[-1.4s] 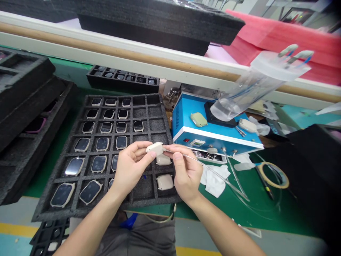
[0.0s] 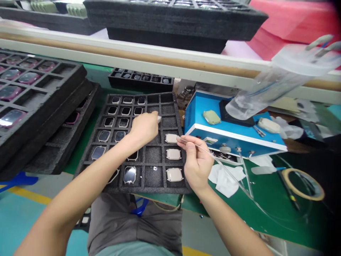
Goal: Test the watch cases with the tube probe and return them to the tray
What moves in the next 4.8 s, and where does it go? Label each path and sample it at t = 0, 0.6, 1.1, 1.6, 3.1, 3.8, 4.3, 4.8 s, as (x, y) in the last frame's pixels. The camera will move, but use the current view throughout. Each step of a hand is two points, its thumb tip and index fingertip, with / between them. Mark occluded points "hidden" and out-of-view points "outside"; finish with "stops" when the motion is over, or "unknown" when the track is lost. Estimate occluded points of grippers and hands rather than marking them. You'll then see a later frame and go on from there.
beige watch case: (159, 119) (162, 140) (163, 139) stops
left hand: (156, 123)/(158, 119) (170, 146)/(164, 135) (167, 143)/(161, 138) stops
right hand: (190, 142)/(183, 139) (186, 147)/(181, 143) (185, 147)/(179, 143) (184, 147)/(179, 143) (183, 147)/(177, 144) stops

